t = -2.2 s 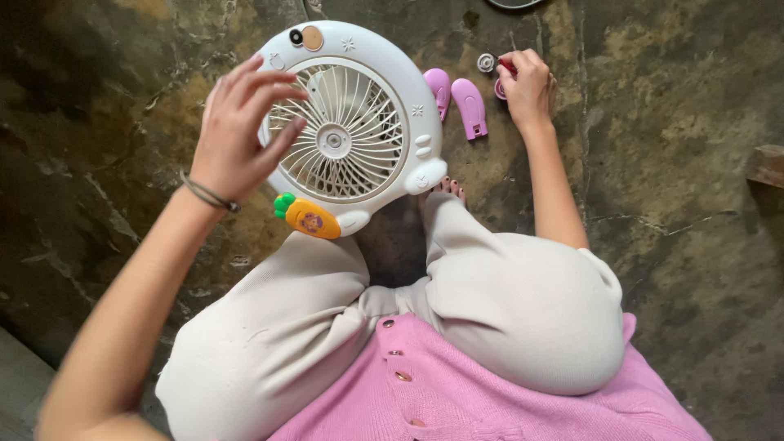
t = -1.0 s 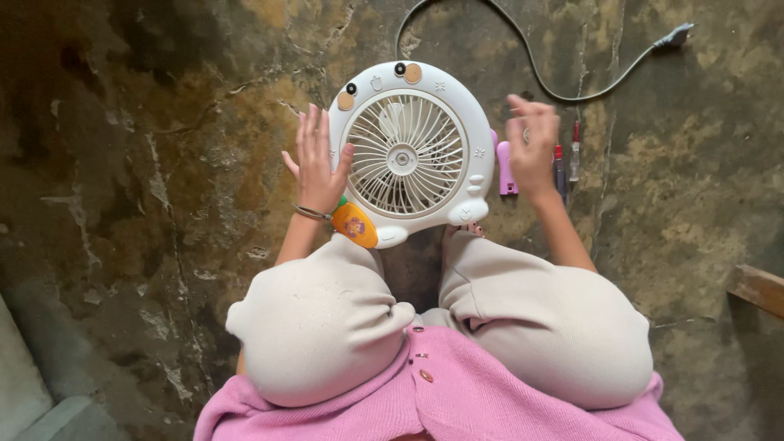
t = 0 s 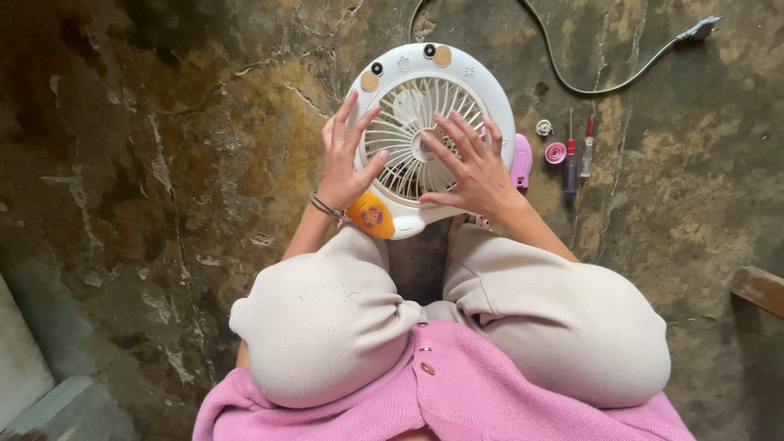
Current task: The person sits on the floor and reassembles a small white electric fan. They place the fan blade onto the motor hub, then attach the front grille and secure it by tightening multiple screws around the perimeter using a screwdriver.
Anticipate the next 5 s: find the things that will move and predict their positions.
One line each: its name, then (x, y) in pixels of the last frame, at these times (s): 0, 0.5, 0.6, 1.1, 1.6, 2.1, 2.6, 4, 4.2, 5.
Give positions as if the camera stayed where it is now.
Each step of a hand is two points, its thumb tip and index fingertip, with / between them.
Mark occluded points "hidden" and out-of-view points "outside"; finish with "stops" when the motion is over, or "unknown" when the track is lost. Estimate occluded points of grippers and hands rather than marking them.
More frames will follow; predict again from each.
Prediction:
white electric fan body: (428, 140) (427, 138) (424, 138) (432, 138) (419, 137) (415, 135) (412, 136) (434, 130) (435, 130) (429, 133)
round white fan grille: (424, 142) (427, 143) (424, 142) (434, 145) (417, 150) (467, 118) (676, 56) (656, 111) stops
white fan blade nut: hidden hidden hidden hidden hidden hidden (408, 144) (434, 138) (434, 139) (596, 113)
left hand: (387, 156)/(378, 111) (390, 149)/(371, 102) (384, 145)/(364, 102) (379, 129)/(372, 125) (358, 115)/(366, 123) (345, 108)/(314, 82) (353, 120)/(340, 110) (377, 112)/(360, 96) (376, 113)/(359, 97) (374, 114)/(358, 102)
right hand: (420, 204)/(423, 137) (434, 163)/(451, 108) (439, 155)/(457, 104) (443, 152)/(461, 110) (459, 133)/(470, 98) (537, 91)/(524, 100) (716, 112)/(730, 96) (427, 148)/(441, 128) (430, 146)/(442, 130) (587, 114)/(597, 104)

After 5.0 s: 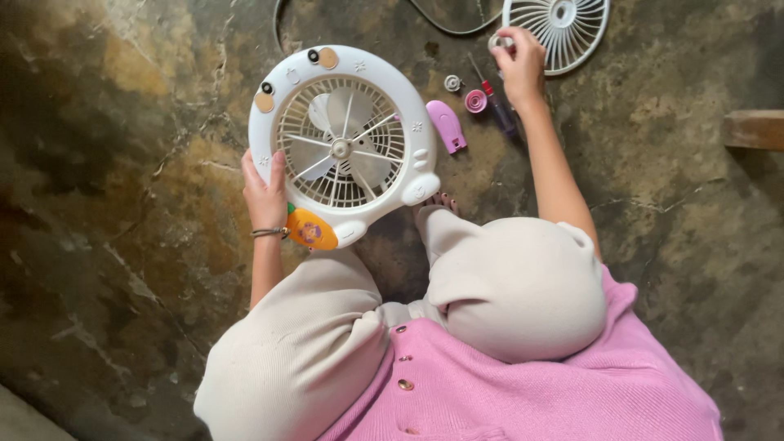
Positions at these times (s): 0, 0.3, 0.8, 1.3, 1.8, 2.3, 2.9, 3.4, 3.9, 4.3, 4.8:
white electric fan body: (342, 145) (339, 145) (341, 139) (308, 114) (312, 99) (271, 114) (212, 125) (314, 118) (316, 112) (311, 113) (290, 114)
white fan blade nut: (499, 44) (482, 57) (474, 58) stops
left hand: (279, 155)/(263, 148) (275, 154)/(259, 149) (279, 153)/(259, 143) (248, 151)/(210, 135) (267, 141)/(217, 125) (341, 189)/(227, 143) (243, 158)/(183, 129) (248, 177)/(198, 123) (225, 118)/(218, 97) (228, 116)/(230, 110) (295, 112)/(239, 80)
right hand: (490, 50)/(495, 35) (481, 64)/(485, 48) (418, 106)/(411, 115) (391, 131)/(388, 95) (393, 123)/(396, 84) (354, 180)/(365, 150) (350, 111)/(340, 106) (379, 95)/(359, 99) (394, 102)/(417, 84) (390, 105)/(388, 105) (416, 105)/(413, 106)

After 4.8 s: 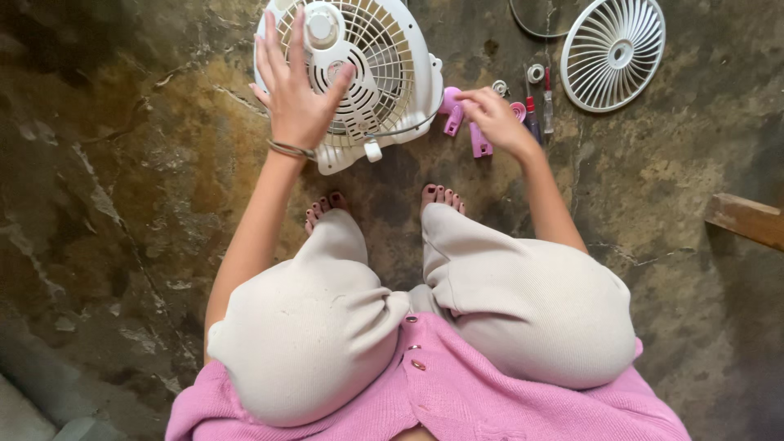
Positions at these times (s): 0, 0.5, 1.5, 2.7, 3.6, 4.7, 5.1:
white electric fan body: (345, 71) (352, 67) (366, 66) (360, 79) stops
clear and red screwdriver: (548, 99) (554, 98) (558, 106) (528, 94) (478, 117) (463, 119) (459, 119)
left hand: (353, 72)/(300, 14) (377, 135)/(370, 58) (396, 112)/(397, 100) (360, 84)/(352, 18) (392, 136)/(405, 63) (399, 134)/(408, 62) (399, 136)/(409, 66)
right hand: (468, 102)/(462, 101) (548, 116)/(548, 109) (476, 77)/(468, 59) (541, 105)/(544, 105) (477, 115)/(489, 113) (452, 116)/(469, 112) (447, 130)/(444, 115)

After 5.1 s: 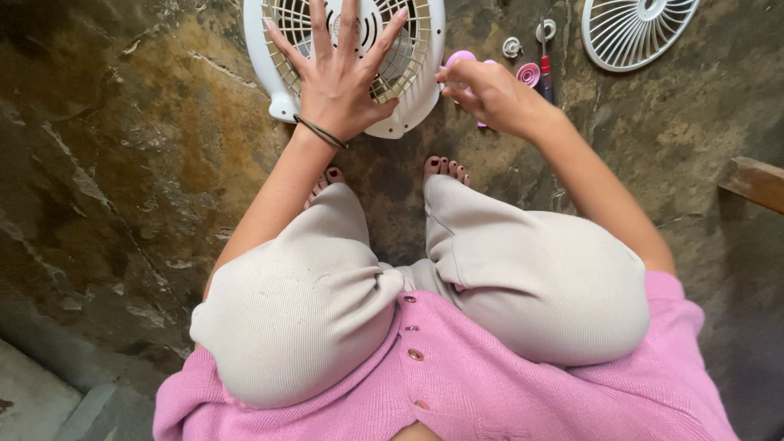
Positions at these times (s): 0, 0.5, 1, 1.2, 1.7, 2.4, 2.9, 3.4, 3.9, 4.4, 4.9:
clear and red screwdriver: (458, 81) (493, 73) (481, 88) (476, 87) (470, 91) (472, 89) (459, 90) (495, 81) (473, 94) (461, 93) (459, 91)
left hand: (391, 103)/(399, 20) (386, 102)/(396, 21) (397, 136)/(416, 104) (399, 134)/(415, 105) (405, 130)/(431, 100) (404, 131)/(431, 104) (408, 132)/(432, 103) (406, 131)/(431, 104) (408, 132)/(430, 104) stops
right hand: (445, 94)/(441, 77) (493, 71)/(500, 68) (491, 84)/(499, 79) (480, 87)/(492, 80) (464, 91)/(479, 86) (468, 102)/(473, 86) (453, 104)/(463, 95) (510, 95)/(498, 78) (473, 100)/(480, 95) (460, 100)/(478, 98) (472, 103)/(466, 91)

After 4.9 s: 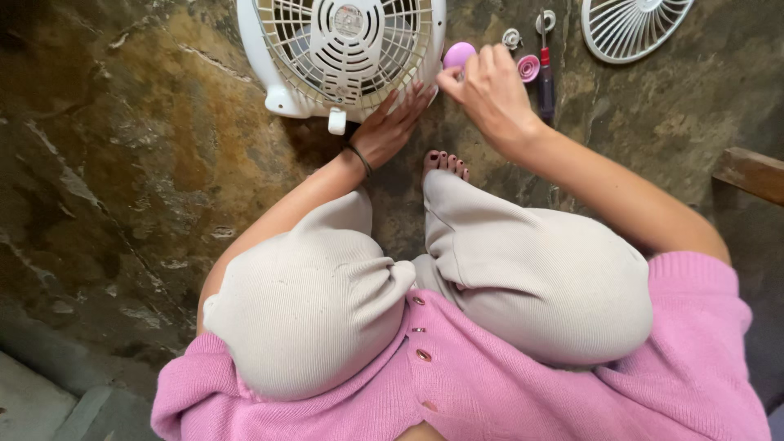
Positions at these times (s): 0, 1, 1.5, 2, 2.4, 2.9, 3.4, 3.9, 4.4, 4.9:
clear and red screwdriver: (458, 75) (473, 72) (464, 73) (474, 58) (484, 42) (500, 18) (472, 73) (453, 71) (454, 71) (495, 84)
right hand: (471, 87)/(465, 74) (479, 82)/(479, 70) (472, 79)/(483, 85) (470, 86)/(471, 83) (461, 90)/(464, 79) (515, 25)/(525, 21) (472, 80)/(487, 86) (469, 89)/(468, 87) (479, 82)/(482, 68) (464, 82)/(468, 67)

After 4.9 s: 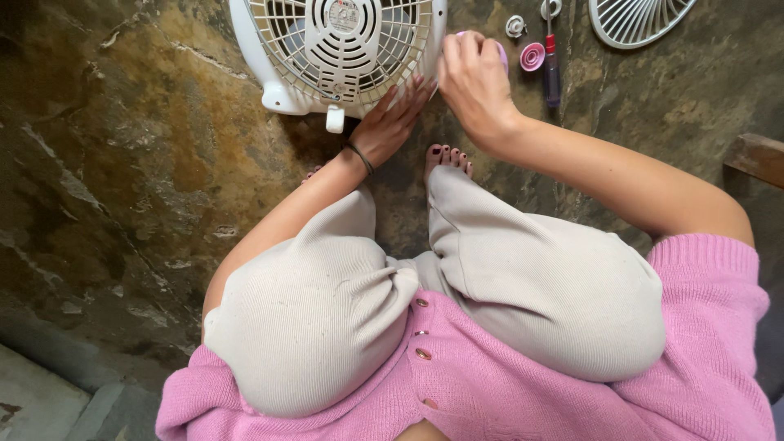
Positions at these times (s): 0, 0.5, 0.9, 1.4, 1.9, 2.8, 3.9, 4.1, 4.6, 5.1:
white electric fan body: (337, 26) (338, 25) (337, 20) (359, 30) (491, 103) (325, 17) (335, 40) (342, 31) (352, 27) (355, 27)
clear and red screwdriver: (499, 79) (534, 88) (533, 114) (533, 114) (533, 114) (533, 114) (533, 114) (533, 114) (533, 114) hidden
small metal screw: hidden hidden hidden hidden hidden hidden outside (541, 2) (521, 21) hidden
left hand: (405, 115)/(427, 84) (359, 182)/(374, 170) (222, 5)/(246, 12) (276, 14)/(263, 1) (435, 166)/(469, 184) (224, 51)/(250, 32) (243, 51)/(268, 39) (250, 23)/(264, 10) outside (394, 85)/outside
right hand: (465, 77)/(469, 61) (532, 98)/(535, 64) (500, 115)/(515, 78) (459, 58)/(440, 47) (464, 29)/(446, 18) (479, 100)/(468, 106) (561, 12)/(553, 9) (555, 17)/(553, 6) (530, 19)/(530, 8) outside

